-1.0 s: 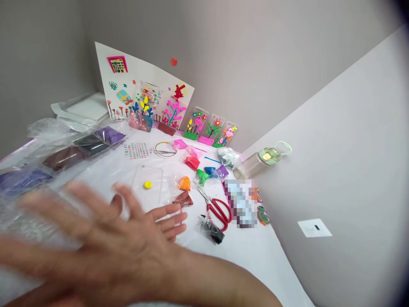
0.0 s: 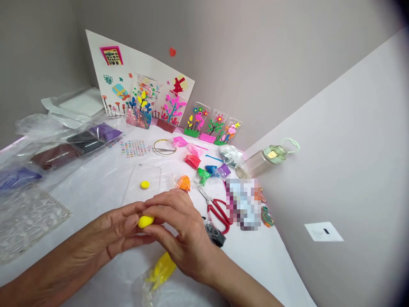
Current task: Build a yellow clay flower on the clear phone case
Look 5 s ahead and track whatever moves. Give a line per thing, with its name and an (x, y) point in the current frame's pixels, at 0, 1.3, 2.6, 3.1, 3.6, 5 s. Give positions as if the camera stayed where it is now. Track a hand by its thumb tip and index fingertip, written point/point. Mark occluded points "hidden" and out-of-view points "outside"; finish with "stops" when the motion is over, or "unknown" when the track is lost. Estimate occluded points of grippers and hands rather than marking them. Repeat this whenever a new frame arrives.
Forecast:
oval piece of yellow clay: (146, 222) (146, 227) (155, 222) (151, 227) (148, 226) (140, 235)
left hand: (145, 214)/(161, 209) (145, 223)/(156, 224) (151, 231)/(158, 218) (147, 236)/(151, 215) (146, 235)/(155, 220) (144, 240)/(150, 239)
right hand: (143, 227)/(139, 218) (140, 234)/(136, 217) (144, 227)/(143, 226) (141, 226)/(154, 208) (131, 246)/(144, 204) (134, 261)/(137, 208)

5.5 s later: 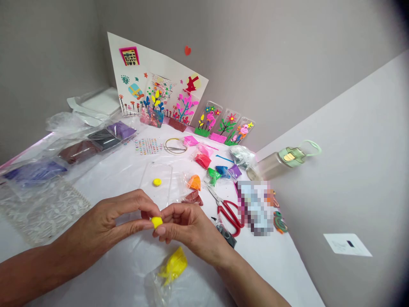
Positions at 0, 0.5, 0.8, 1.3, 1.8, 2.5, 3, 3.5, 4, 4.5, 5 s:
oval piece of yellow clay: (157, 223) (159, 219) (158, 221) (161, 215) (161, 217) (157, 225) (158, 224) (157, 219) (162, 210) (158, 209) (161, 209)
left hand: (153, 222)/(160, 223) (158, 230)/(165, 212) (155, 223)/(169, 211) (151, 222)/(159, 211) (150, 222)/(156, 214) (156, 227)/(161, 220) (157, 229)/(166, 218) (154, 222)/(166, 209) (151, 221)/(153, 204) (147, 220)/(155, 205) (150, 219)/(156, 207)
right hand: (151, 239)/(153, 224) (153, 225)/(156, 225) (153, 222)/(152, 224) (157, 224)/(159, 213) (152, 228)/(155, 213) (154, 239)/(156, 201) (146, 244)/(152, 204) (155, 224)/(158, 199) (156, 218)/(157, 201) (152, 221)/(162, 206) (156, 221)/(163, 203)

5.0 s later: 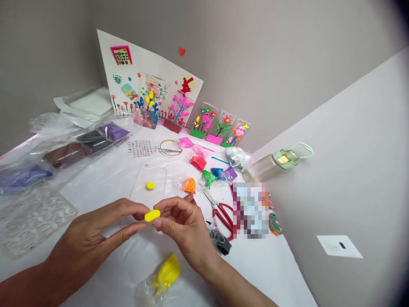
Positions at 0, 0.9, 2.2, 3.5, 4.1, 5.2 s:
oval piece of yellow clay: (152, 216) (153, 221) (149, 225) hidden (149, 221) (148, 211)
left hand: (141, 226)/(147, 213) (147, 226)/(149, 222) (152, 220)/(162, 210) (123, 192)/(177, 196) (131, 191)/(165, 198) (147, 206)/(150, 204)
right hand: (144, 230)/(153, 209) (144, 230)/(144, 214) (137, 248)/(141, 207) unknown

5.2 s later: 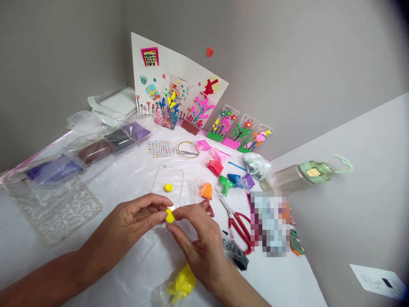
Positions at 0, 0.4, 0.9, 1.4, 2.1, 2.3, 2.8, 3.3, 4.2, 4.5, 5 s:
oval piece of yellow clay: (169, 216) (171, 204) (170, 197) stops
left hand: (169, 210)/(170, 208) (164, 211)/(162, 204) (164, 205)/(170, 200) (164, 200)/(166, 198) (164, 198)/(164, 197) (164, 197)/(164, 196) (164, 200)/(163, 196) (166, 200)/(165, 200) (164, 203)/(166, 195) (162, 201)/(161, 191) (162, 199)/(160, 188)
right hand: (171, 224)/(171, 218) (171, 213)/(172, 209) (174, 206)/(169, 205) (173, 204)/(168, 203) (172, 206)/(169, 200) (171, 207)/(168, 201) (171, 206)/(169, 200) (173, 203)/(169, 200) (172, 205)/(170, 198) (171, 207)/(176, 199) (179, 207)/(179, 194)

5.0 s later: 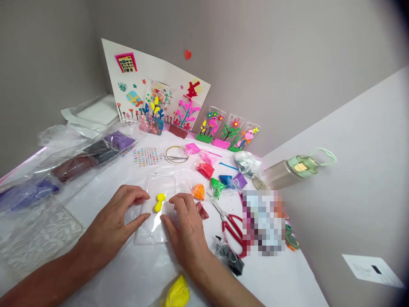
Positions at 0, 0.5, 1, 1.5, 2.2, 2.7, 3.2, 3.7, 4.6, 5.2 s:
oval piece of yellow clay: (158, 206) (152, 211) (157, 251) (159, 248) (161, 250) (163, 259) (166, 266) (168, 267) (163, 267) (159, 261)
clear phone case: (158, 206) (152, 207) (153, 234) (154, 233) (154, 238) (155, 244) (158, 250) (160, 251) (157, 249) (156, 244)
left hand: (149, 211)/(147, 199) (141, 212)/(143, 208) (139, 257)/(147, 245) (145, 255)/(146, 247) (146, 257)/(148, 246) (148, 267)/(151, 255) (151, 270)/(155, 266) (151, 274)/(155, 267) (148, 270)/(150, 260) (141, 262)/(145, 251)
right hand: (169, 217)/(166, 203) (176, 217)/(179, 212) (154, 256)/(168, 255) (163, 249)/(167, 252) (158, 257)/(166, 254) (157, 257)/(168, 253) (165, 255)/(170, 262) (168, 254)/(168, 261) (160, 266)/(164, 265) (171, 272)/(174, 249)

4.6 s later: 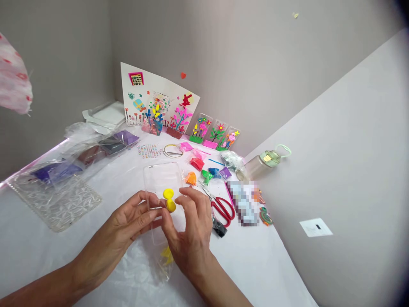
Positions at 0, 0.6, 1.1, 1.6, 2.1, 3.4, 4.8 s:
oval piece of yellow clay: (171, 206) (168, 203) (158, 208) (154, 210) (152, 208) (153, 205) (149, 212)
clear phone case: (165, 200) (164, 198) (156, 201) (151, 203) (152, 202) (154, 201) (150, 204)
left hand: (161, 208)/(161, 205) (157, 202)/(157, 200) (158, 203)/(158, 195) (157, 204)/(157, 195) (160, 209)/(156, 186) stops
right hand: (168, 207)/(172, 203) (176, 206)/(178, 193) (168, 200)/(163, 205) (162, 205)/(156, 208) (163, 204)/(159, 207) (164, 203)/(160, 204) (159, 206)/(155, 209)

